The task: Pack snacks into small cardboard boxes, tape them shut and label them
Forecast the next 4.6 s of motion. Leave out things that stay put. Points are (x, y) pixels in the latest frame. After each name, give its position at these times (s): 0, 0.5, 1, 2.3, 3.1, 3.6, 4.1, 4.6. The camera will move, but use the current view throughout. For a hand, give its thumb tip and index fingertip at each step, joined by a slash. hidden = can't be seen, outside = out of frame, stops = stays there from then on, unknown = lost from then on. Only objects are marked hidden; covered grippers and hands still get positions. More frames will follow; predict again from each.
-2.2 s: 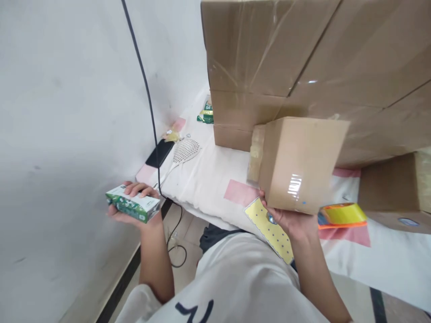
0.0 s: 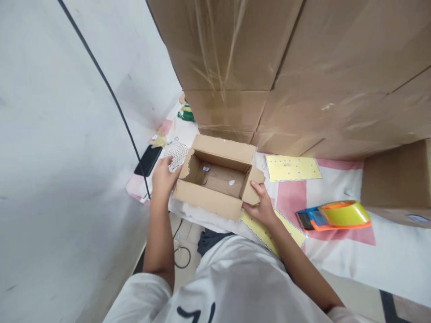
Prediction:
small cardboard box: (217, 178) (212, 183) (211, 185) (211, 188) (216, 173) (247, 152) (348, 158) (341, 148)
yellow sticker sheet: (272, 233) (272, 233) (272, 233) (272, 233) (272, 233) (274, 209) (286, 198) (295, 200)
left hand: (181, 168)/(176, 163) (218, 185)/(210, 177) (217, 184)/(208, 170) (213, 185)/(201, 182) (215, 203)/(218, 199) (264, 221)/(267, 217) (268, 194)/(276, 194) (280, 183)/(274, 179)
right hand: (243, 202)/(250, 182) (240, 206)/(243, 193) (241, 206)/(243, 194) (243, 217)/(245, 207) (253, 196)/(248, 186) (285, 168)/(289, 153) (423, 163)/outside (427, 159)/outside

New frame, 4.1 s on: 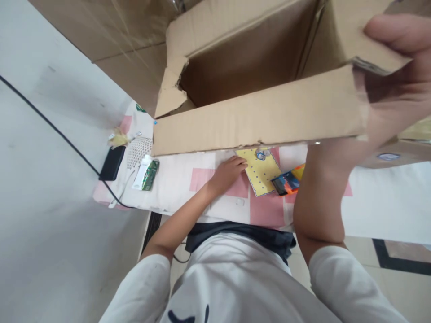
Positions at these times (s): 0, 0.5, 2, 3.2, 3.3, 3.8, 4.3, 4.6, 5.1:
small cardboard box: (263, 81) (261, 75) (195, 150) (200, 159) (200, 157) (196, 149) (192, 144) (192, 141) (194, 144)
green and white snack carton: (145, 173) (145, 173) (145, 173) (187, 134) (205, 142) (200, 153) (200, 153) hidden hidden
yellow sticker sheet: (260, 169) (271, 168) (276, 153) stops
left hand: (240, 169)/(249, 167) (251, 155)/(247, 152) (277, 167)/(267, 145) (182, 152)/(183, 124) (198, 153)/(203, 136) (166, 143)/(169, 136) (164, 173)/(163, 153) (166, 155)/(153, 139) (173, 157)/(184, 147)
right hand: (346, 57)/(367, 26) (354, 52)/(366, 30) (288, 197)/(287, 194) (224, 177)/(230, 156) (226, 176)/(232, 156) (236, 171)/(242, 151) (239, 149)/(225, 136) (234, 134)/(221, 124) (222, 140)/(216, 124)

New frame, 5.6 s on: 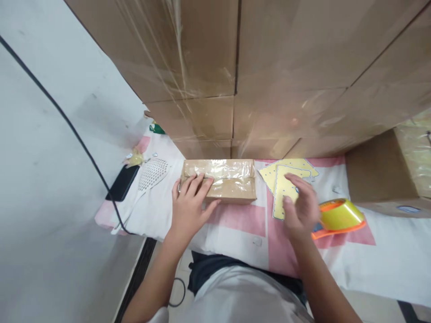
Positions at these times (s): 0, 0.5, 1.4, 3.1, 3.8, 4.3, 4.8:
small cardboard box: (219, 180) (214, 181) (213, 191) (213, 191) (213, 191) (213, 191) (216, 193)
orange and blue tape dispenser: (338, 219) (321, 217) (338, 254) (318, 308) (333, 252) outside outside
strip of clear tape: hidden hidden hidden outside (264, 282) (262, 262) (211, 172)
left hand: (216, 198)/(212, 179) (217, 200)/(212, 179) (318, 282)/(317, 279) outside outside/(272, 299) (243, 274)/(237, 250) (196, 183)/(196, 163)
right hand: (284, 198)/(290, 181) (331, 215)/(329, 215) (391, 274)/(344, 254) (359, 294)/(310, 269) (320, 253)/(319, 254) outside (213, 196)/(224, 204)

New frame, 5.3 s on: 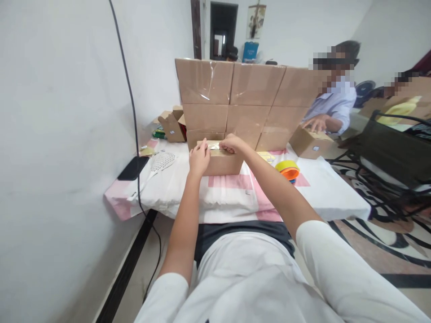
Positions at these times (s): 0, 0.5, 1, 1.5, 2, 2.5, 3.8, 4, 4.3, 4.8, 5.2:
small blue and white label sticker: hidden hidden hidden hidden hidden (263, 154) (272, 162) (269, 162) (267, 164) (272, 166) (278, 168)
left hand: (208, 149)/(207, 138) (207, 150)/(207, 138) (207, 150)/(207, 140) (207, 150)/(208, 141) (207, 150)/(209, 145) (208, 150)/(210, 144) (273, 164)/(269, 162) (269, 164)/(266, 163) (266, 167)/(265, 167) (271, 169)/(271, 169) (276, 170)/(277, 171)
right hand: (220, 149)/(222, 147) (221, 147)/(225, 142) (230, 157)/(227, 154) (273, 161)/(267, 159) (265, 162)/(262, 161) (263, 156)/(263, 158) (275, 161)/(273, 167) (271, 162)/(270, 168) (268, 164)/(269, 172) (272, 165)/(273, 173) (280, 168)/(279, 177)

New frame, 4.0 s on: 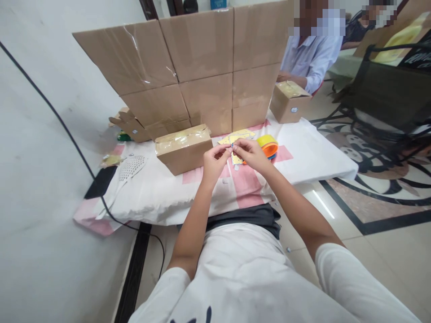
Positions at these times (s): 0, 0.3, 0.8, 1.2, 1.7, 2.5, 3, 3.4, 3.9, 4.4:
small blue and white label sticker: (232, 146) (229, 149) (230, 152) (234, 155) (227, 152) (235, 159) (231, 154) (228, 153) (227, 162) (230, 143)
left hand: (233, 149)/(232, 147) (230, 153)/(230, 152) (229, 156)/(232, 156) (230, 158)/(234, 159) (226, 155)/(225, 155) (234, 166)/(232, 157) (230, 152)/(230, 154) (224, 153)/(225, 152) (227, 158)/(229, 161) (207, 149)/(200, 132)
right hand: (231, 147)/(235, 153) (229, 149)/(234, 157) (228, 152)/(234, 160) (232, 156)/(239, 165) (226, 156)/(231, 161) (235, 154)/(233, 160) (236, 162)/(236, 146) (229, 163)/(227, 163) (228, 159)/(234, 164) (228, 143)/(236, 148)

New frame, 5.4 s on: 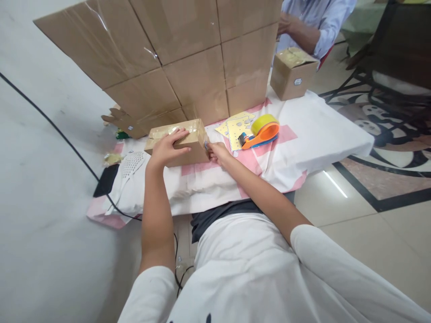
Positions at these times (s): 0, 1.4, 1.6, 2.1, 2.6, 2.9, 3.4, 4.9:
right hand: (205, 144)/(211, 146) (205, 144)/(202, 142) (205, 141)/(204, 142) (202, 141)/(201, 141) (206, 141)/(204, 140) (203, 144)/(205, 144) (203, 142)/(204, 143) (200, 143)/(201, 144)

